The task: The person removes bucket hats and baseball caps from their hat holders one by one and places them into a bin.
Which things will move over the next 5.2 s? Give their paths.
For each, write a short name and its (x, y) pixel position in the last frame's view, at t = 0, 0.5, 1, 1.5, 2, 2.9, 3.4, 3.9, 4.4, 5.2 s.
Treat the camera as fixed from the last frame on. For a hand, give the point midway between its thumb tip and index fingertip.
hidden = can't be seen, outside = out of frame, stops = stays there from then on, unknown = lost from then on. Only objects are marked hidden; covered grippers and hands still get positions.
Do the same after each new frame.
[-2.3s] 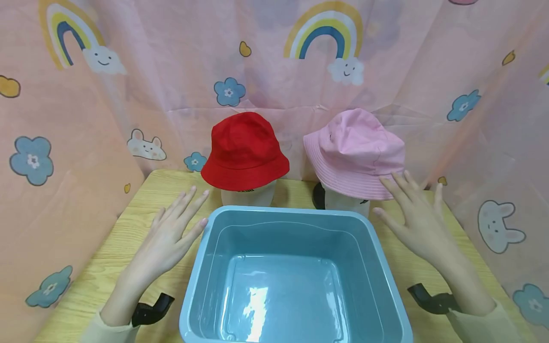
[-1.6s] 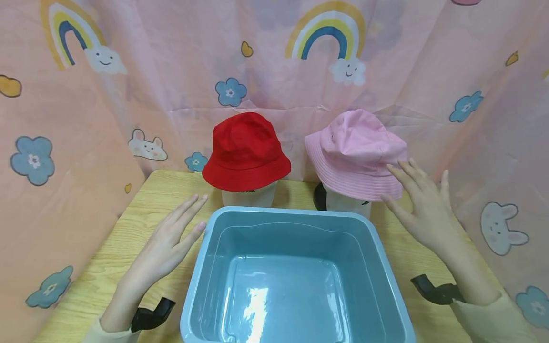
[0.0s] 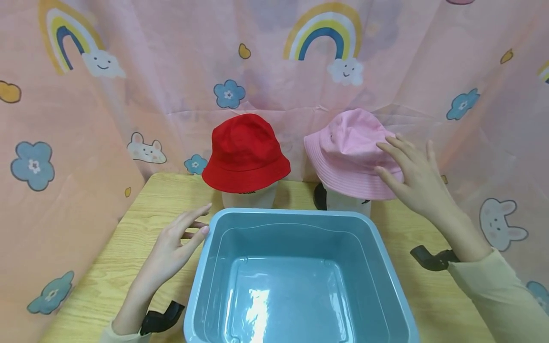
right hand: (383, 157) (377, 149) (372, 138) (367, 131) (366, 125) (363, 135) (362, 137) (366, 139) (371, 132) (383, 117)

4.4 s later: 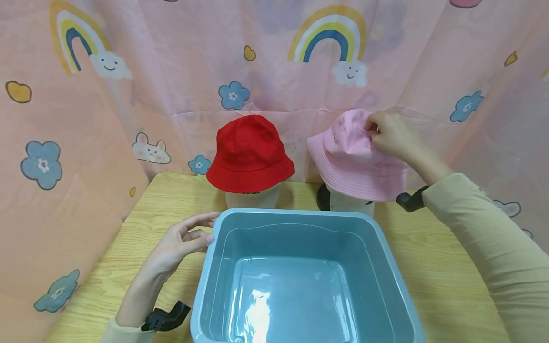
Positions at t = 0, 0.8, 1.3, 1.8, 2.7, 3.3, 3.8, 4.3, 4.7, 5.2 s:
pink bucket hat: (358, 156) (359, 153) (362, 147) (363, 146) (366, 157) (361, 164) (356, 170) (345, 181) (335, 197) (324, 215)
right hand: (375, 134) (387, 119) (394, 110) (397, 106) (399, 109) (394, 111) (388, 112) (377, 122) (370, 134) (358, 149)

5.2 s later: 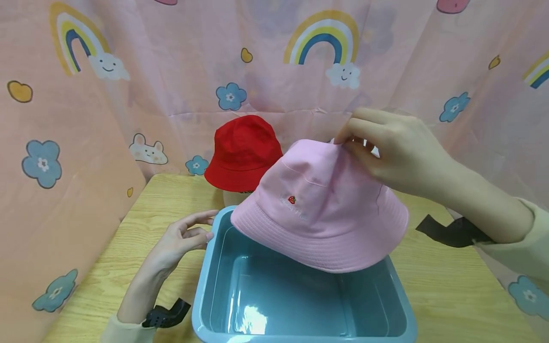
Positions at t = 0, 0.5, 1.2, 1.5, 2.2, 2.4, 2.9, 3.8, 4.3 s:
pink bucket hat: (321, 207) (313, 224) (303, 257) (300, 266) (295, 280) (293, 284) (292, 289) (287, 290) (285, 294)
right hand: (352, 145) (343, 160) (326, 192) (318, 203) (305, 223) (302, 231) (302, 245) (306, 244) (304, 249)

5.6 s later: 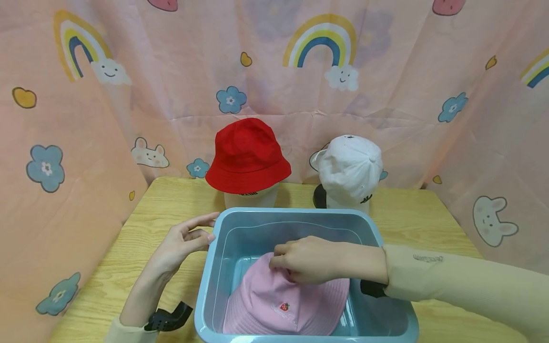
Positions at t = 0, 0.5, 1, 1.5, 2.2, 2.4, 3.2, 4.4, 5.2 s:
right hand: (290, 271) (288, 275) (288, 281) (290, 282) (300, 267) (302, 263) (311, 248) (334, 206) (348, 186)

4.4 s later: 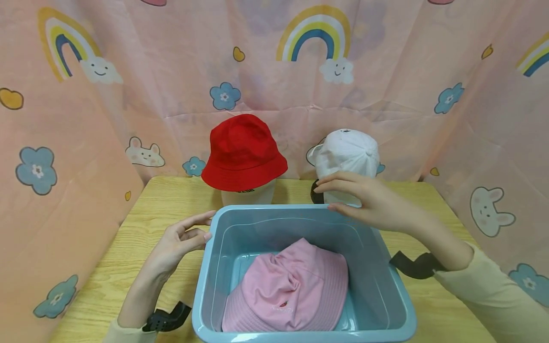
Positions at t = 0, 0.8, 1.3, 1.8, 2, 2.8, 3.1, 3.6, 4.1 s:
right hand: (331, 201) (345, 181) (347, 174) (354, 164) (358, 161) (364, 151) (366, 152) stops

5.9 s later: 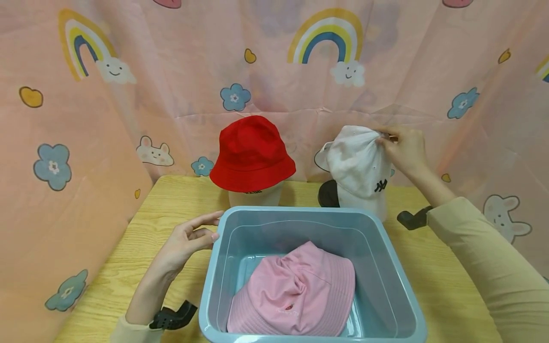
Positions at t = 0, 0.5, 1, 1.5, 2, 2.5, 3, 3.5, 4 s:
white baseball cap: (359, 170) (362, 165) (359, 161) (366, 160) (374, 161) (376, 166) (380, 167) (383, 163) (389, 155)
right hand: (382, 133) (386, 125) (382, 120) (389, 116) (401, 115) (406, 118) (412, 121) (421, 119) (432, 110)

